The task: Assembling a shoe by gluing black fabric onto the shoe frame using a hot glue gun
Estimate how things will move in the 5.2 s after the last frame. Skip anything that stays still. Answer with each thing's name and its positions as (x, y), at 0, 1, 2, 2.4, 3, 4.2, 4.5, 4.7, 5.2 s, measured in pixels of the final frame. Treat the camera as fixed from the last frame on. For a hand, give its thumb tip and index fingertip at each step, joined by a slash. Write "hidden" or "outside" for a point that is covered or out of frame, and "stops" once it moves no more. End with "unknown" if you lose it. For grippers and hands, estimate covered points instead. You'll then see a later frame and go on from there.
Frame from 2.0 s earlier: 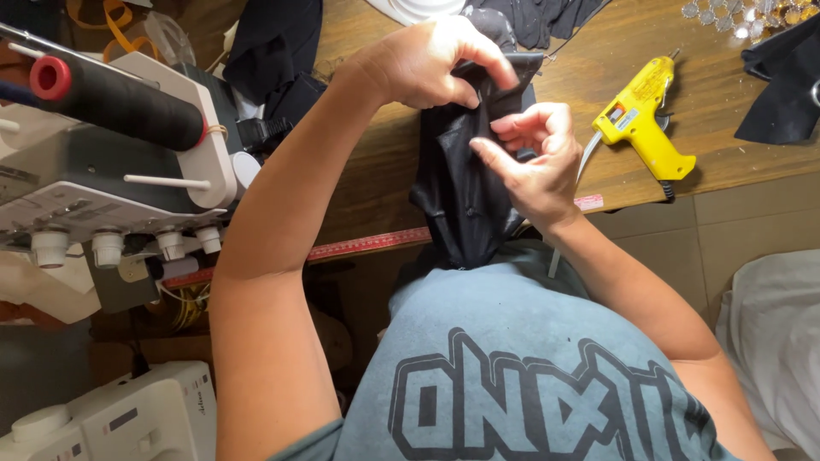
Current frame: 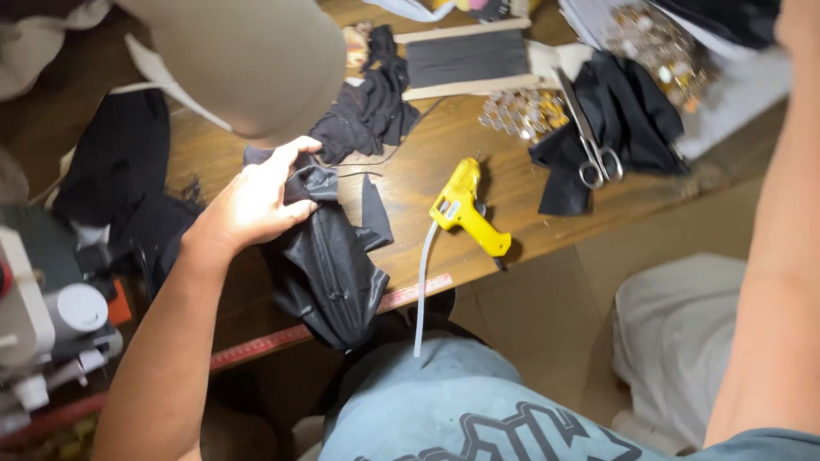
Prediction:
sneaker covered in plain black satin fabric: (320, 250) (232, 263) (216, 267) (216, 267) (244, 255) (231, 270) (229, 271) (233, 269) (227, 271)
black shoe with gold ornaments: hidden (411, 165) (372, 178) (357, 194) stops
left hand: (311, 214)/(312, 153) (234, 217)/(235, 175) (411, 303)/(387, 269) (293, 268)/(298, 245) (223, 198)/(216, 199) (247, 213)/(204, 214) (246, 211)/(213, 216) (254, 197)/(210, 203) (254, 221)/(203, 207)

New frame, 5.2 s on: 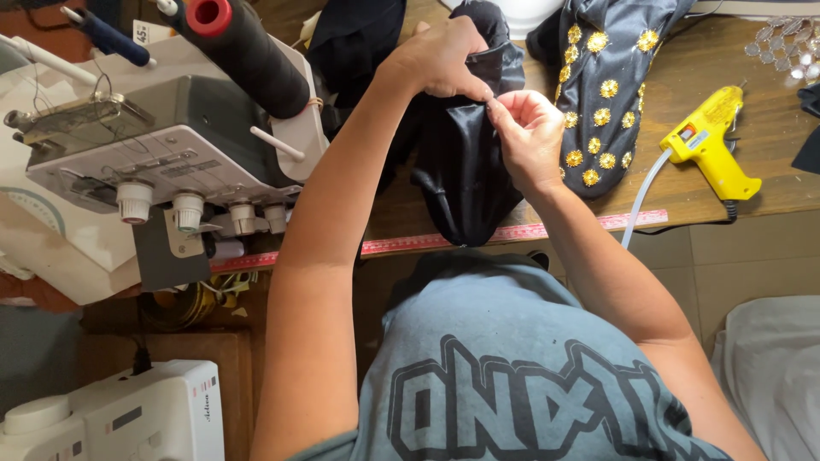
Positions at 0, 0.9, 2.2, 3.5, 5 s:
black fabric scrap: (808, 134) (808, 134) outside outside hidden
left hand: (489, 96)/(457, 67) (492, 86)/(453, 91) outside outside (479, 229)/(463, 211)
right hand: (490, 99)/(497, 106) outside outside outside (657, 248)/(657, 242)

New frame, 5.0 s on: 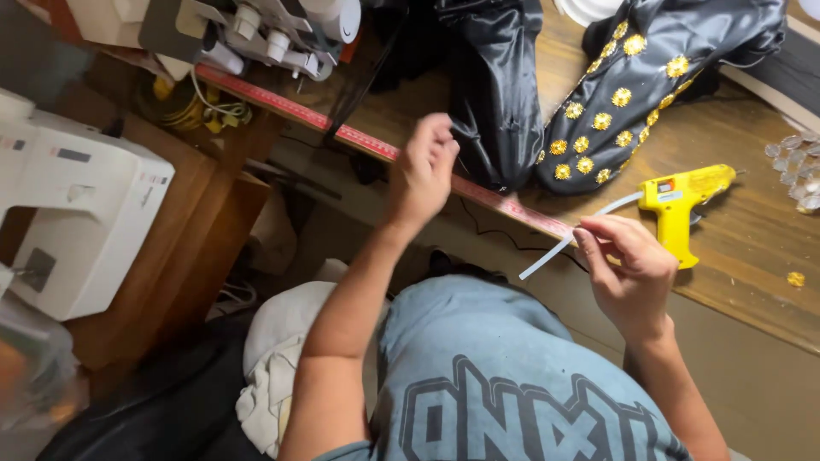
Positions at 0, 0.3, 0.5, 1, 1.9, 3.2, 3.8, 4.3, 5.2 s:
sneaker covered in plain black satin fabric: (497, 83) (496, 87) (500, 78) (521, 97) (511, 83) (509, 73) (512, 69) (518, 74) (525, 97)
yellow hot glue gun: (682, 205) (682, 205) (682, 205) (682, 205) (682, 205) (682, 205) (682, 205) (682, 205) (699, 206)
left hand: (452, 147)/(448, 121) (466, 45)/(464, 15) (496, 3)/outside (480, 82)/(497, 16) (453, 67)/(487, 54) (457, 52)/(458, 38) (466, 63)/(466, 34) (471, 63)/(479, 57) (486, 74)/(503, 70)
right hand: (581, 233)/(584, 228) (498, 177)/(503, 162) (472, 163)/(486, 145) (528, 178)/(540, 149) (473, 78)/(476, 74) (475, 77)/(489, 69) (483, 68)/(485, 62) (483, 76)/(479, 69) (662, 240)/(733, 212)

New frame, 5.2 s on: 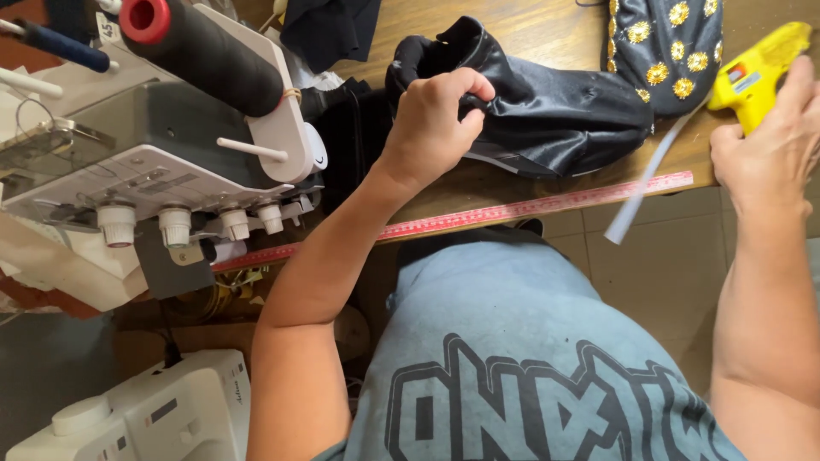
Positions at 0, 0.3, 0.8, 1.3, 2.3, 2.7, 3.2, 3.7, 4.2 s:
sneaker covered in plain black satin fabric: (525, 109) (525, 113) (523, 112) (512, 113) (500, 119) (499, 123) (509, 122) (532, 121) (519, 120)
yellow hot glue gun: (758, 77) (787, 126) (543, 189) (525, 174) (628, 229) (694, 236) (752, 223) (796, 221) (808, 90)
left hand: (471, 113)/(487, 100) (472, 129)/(481, 124) (480, 113)/(482, 109) (474, 108)/(479, 107) (466, 128)/(471, 133) (459, 131)/(454, 108) (458, 133)/(464, 92) (405, 95)/(409, 78) (494, 141)/(448, 137)
right hand: (740, 131)/(807, 63) (747, 161)/(764, 137) (515, 208)/(522, 194) (502, 196)/(509, 194) (591, 245)/(585, 224) (649, 252)/(645, 226) (716, 242)/(710, 214) (788, 207)/(793, 188) (761, 134)/outside

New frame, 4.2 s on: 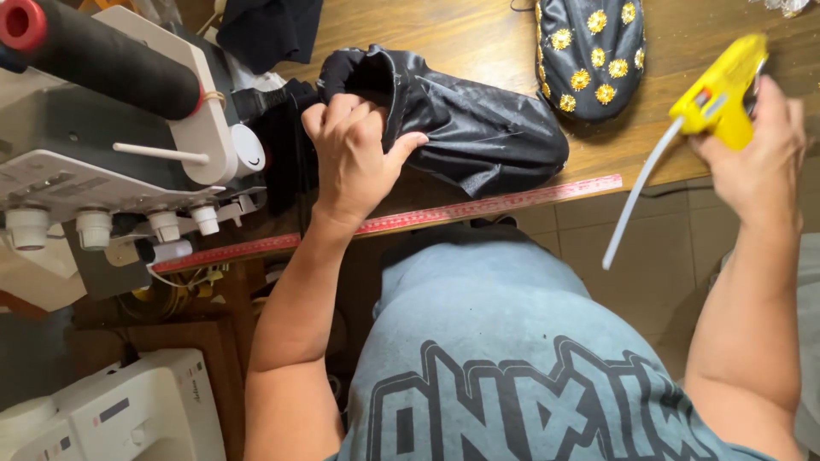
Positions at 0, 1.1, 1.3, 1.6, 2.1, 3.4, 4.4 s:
sneaker covered in plain black satin fabric: (448, 122) (448, 116) (448, 114) (448, 116) (433, 123) (434, 120) (423, 113)
yellow hot glue gun: (724, 96) (720, 77) stops
left hand: (428, 142)/(380, 138) (473, 185)/(471, 188) (471, 184)/(465, 196) (468, 187)/(465, 195) (404, 182)/(402, 175) (389, 155)/(380, 148) (429, 95)/(365, 26)
right hand: (690, 138)/(753, 77) (515, 171)/(520, 153) (507, 180)/(510, 168) (493, 191)/(489, 178) (511, 144)/(506, 140) (495, 154)/(497, 142) (481, 74)/(468, 14)

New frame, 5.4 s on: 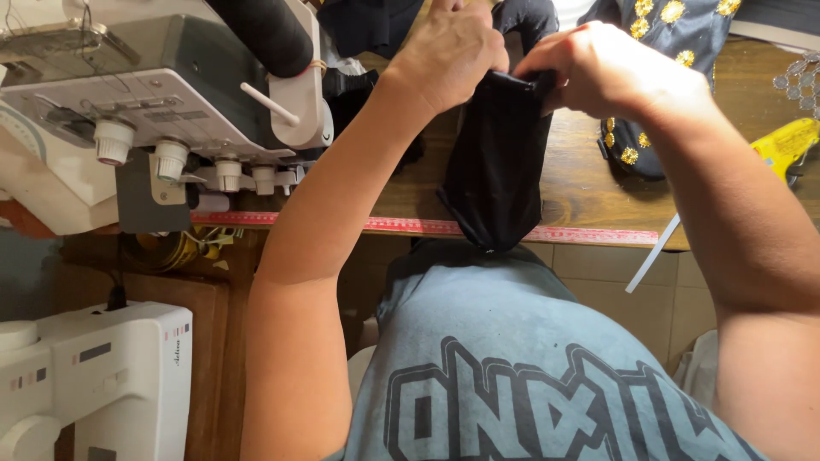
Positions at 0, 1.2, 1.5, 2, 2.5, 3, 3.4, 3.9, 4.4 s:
sneaker covered in plain black satin fabric: (500, 141) (509, 137) (510, 134) (506, 133) (500, 137) (501, 153) (549, 121) (516, 154) (529, 157)
left hand: (472, 72)/(488, 84) (513, 77)/(501, 80) (506, 85)/(492, 76) (536, 94)/(524, 67) (522, 109)/(529, 95) (510, 125)/(528, 123) (538, 101)/(521, 96) (477, 131)/(472, 135) (490, 147)/(470, 149)
right hand: (552, 98)/(523, 82) (533, 117)/(537, 117) (528, 118)/(532, 121) (535, 112)/(534, 123) (543, 118)/(562, 108) (571, 124)/(573, 121) (587, 145)/(588, 128) (556, 171)/(563, 120) (562, 200)/(584, 180)

